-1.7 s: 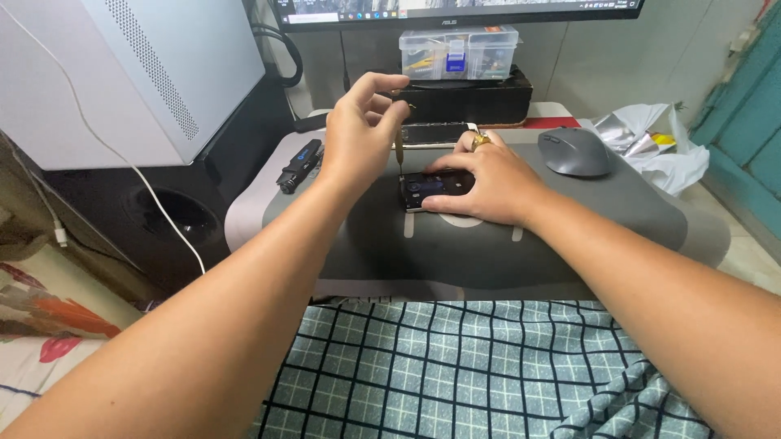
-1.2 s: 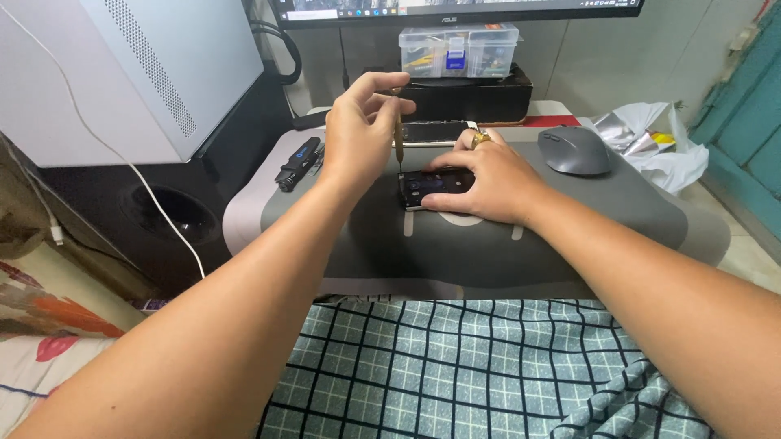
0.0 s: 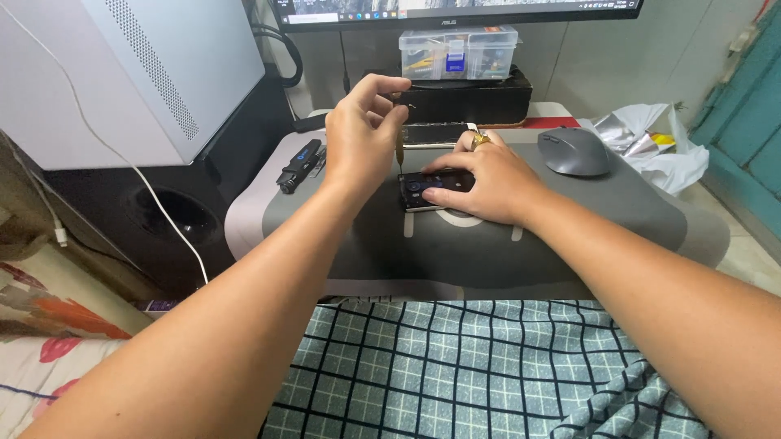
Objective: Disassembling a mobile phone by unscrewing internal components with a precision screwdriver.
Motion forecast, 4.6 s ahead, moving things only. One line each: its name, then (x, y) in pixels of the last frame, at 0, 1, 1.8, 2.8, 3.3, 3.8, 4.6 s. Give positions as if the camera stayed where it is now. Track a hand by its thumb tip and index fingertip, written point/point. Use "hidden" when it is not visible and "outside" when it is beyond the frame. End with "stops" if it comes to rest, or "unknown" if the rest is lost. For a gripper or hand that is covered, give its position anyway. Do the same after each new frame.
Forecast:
gold precision screwdriver: (399, 134) (381, 134) (373, 136) (318, 142) (342, 133) (398, 146) (405, 150)
left hand: (401, 109)/(410, 90) (390, 147)/(375, 89) (384, 150)/(358, 92) (324, 145)/(296, 107) (354, 131)/(319, 95) (404, 151)/(381, 110) (409, 152)/(391, 111)
right hand: (426, 195)/(423, 175) (425, 195)/(423, 174) (424, 196)/(428, 174) (426, 192)/(428, 174) (440, 177)/(435, 164) (443, 178)/(441, 168) (446, 177)/(446, 173)

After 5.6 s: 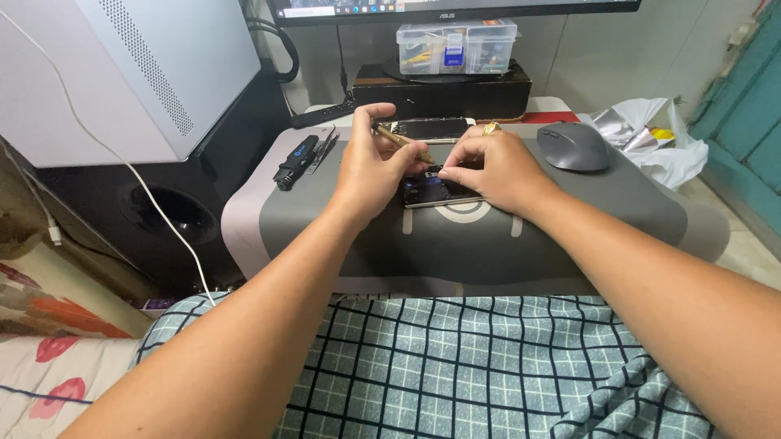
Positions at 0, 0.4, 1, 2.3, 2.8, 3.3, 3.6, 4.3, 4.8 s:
gold precision screwdriver: (406, 146) (406, 146) (406, 147) (373, 142) (381, 143) (396, 140) (400, 139) (375, 130) (403, 135)
left hand: (413, 148)/(394, 109) (412, 146)/(393, 108) (410, 148)/(395, 108) (383, 148)/(358, 94) (389, 154)/(373, 95) (398, 155)/(401, 92) (405, 157)/(410, 97) (381, 136)/(366, 89) (405, 130)/(378, 92)
right hand: (444, 174)/(448, 172) (446, 173)/(448, 170) (446, 173)/(449, 171) (428, 207)/(433, 172) (427, 206)/(433, 172) (427, 206)/(433, 172) (426, 205)/(432, 171) (429, 191)/(432, 176) (444, 172)/(442, 169)

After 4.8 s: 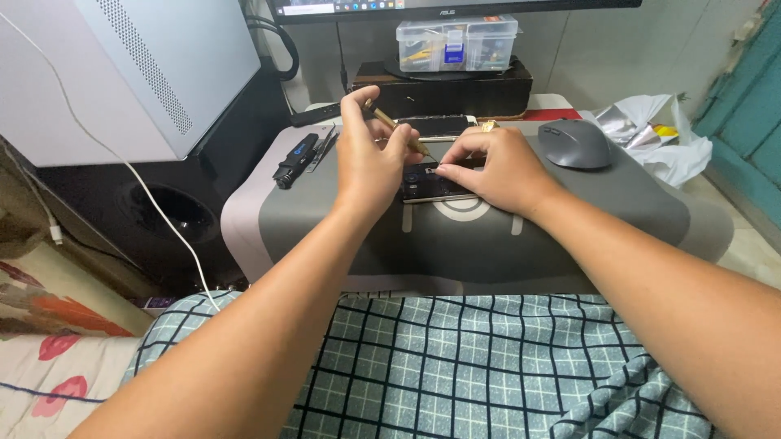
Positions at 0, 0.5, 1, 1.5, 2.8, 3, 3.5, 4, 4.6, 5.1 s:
gold precision screwdriver: (402, 133) (402, 134) (400, 138) (399, 139) (369, 139) (376, 141) (385, 140) (394, 136) stops
left hand: (403, 128)/(376, 89) (404, 130)/(376, 92) (402, 132)/(374, 100) (401, 133)/(371, 103) (378, 140)/(359, 95) (385, 143)/(365, 95) (393, 146)/(381, 95) (400, 145)/(401, 96) (405, 133)/(404, 126) (402, 132)/(416, 130)
right hand: (443, 170)/(441, 167) (443, 170)/(440, 168) (444, 173)/(444, 169) (445, 172)/(444, 167) (429, 186)/(429, 171) stops

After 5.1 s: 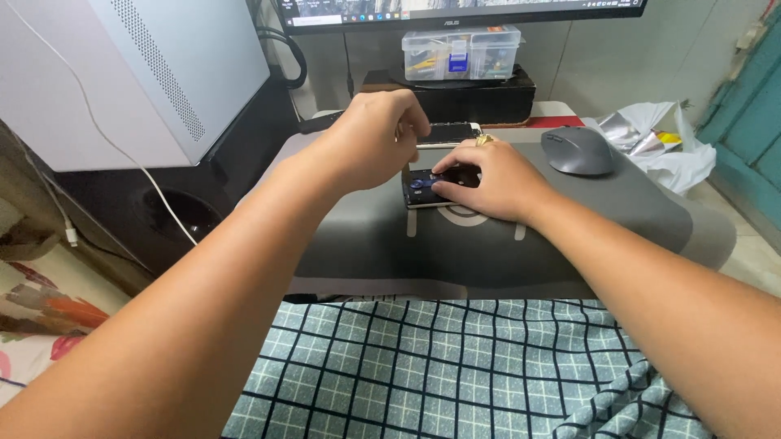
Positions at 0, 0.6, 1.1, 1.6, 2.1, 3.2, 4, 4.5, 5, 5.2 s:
gold precision screwdriver: (402, 146) (404, 146) (405, 146) (402, 147) (403, 146) (311, 150) (350, 143) (405, 153) stops
left hand: (407, 138)/(420, 136) (407, 135)/(419, 135) (407, 136)/(417, 134) (402, 143)/(412, 132) (403, 146)/(418, 129) (304, 144)/(307, 131) (335, 135)/(338, 121) (392, 147)/(391, 130) stops
right hand: (434, 187)/(436, 173) (432, 186)/(436, 175) (433, 186)/(436, 175) (435, 186)/(436, 174) (436, 186)/(436, 173) (441, 186)/(435, 174) (444, 178)/(440, 166) (449, 173)/(448, 166) stops

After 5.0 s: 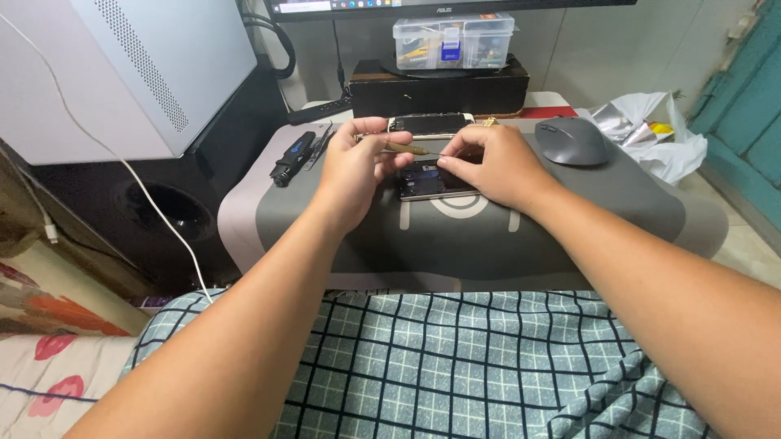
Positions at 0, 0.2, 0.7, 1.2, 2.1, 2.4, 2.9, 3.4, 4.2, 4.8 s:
gold precision screwdriver: (397, 146) (396, 147) (389, 141) (412, 140) (442, 131) (441, 132) (441, 135) (442, 137) (441, 136) hidden
left hand: (382, 140)/(383, 122) (383, 140)/(383, 123) (371, 130)/(370, 113) (405, 116)/(411, 102) (441, 107)/(461, 121) (444, 101)/(454, 121) (442, 103)/(449, 121) (444, 110)/(461, 121) (437, 120)/(462, 117) (443, 87)/(470, 64)

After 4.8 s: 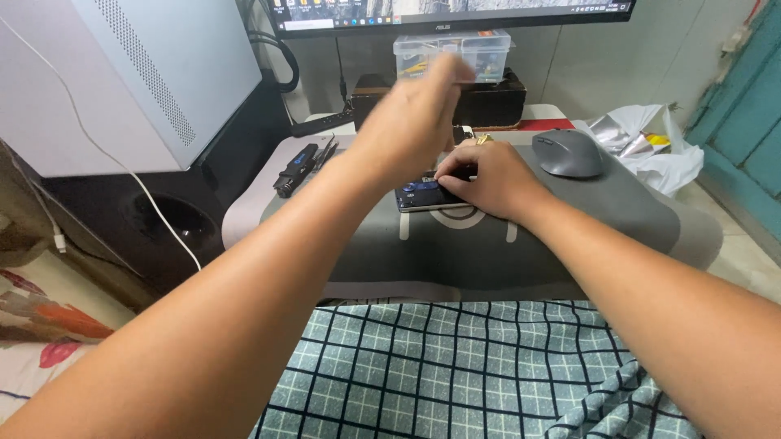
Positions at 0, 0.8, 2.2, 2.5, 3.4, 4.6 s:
gold precision screwdriver: hidden hidden (332, 159) (345, 146) (397, 155) (400, 156)
left hand: (440, 103)/(465, 81) (381, 19)/(385, 40) (312, 121)/(317, 129) (323, 119)/(323, 121) (381, 129)/(381, 132) (389, 131)/(387, 134)

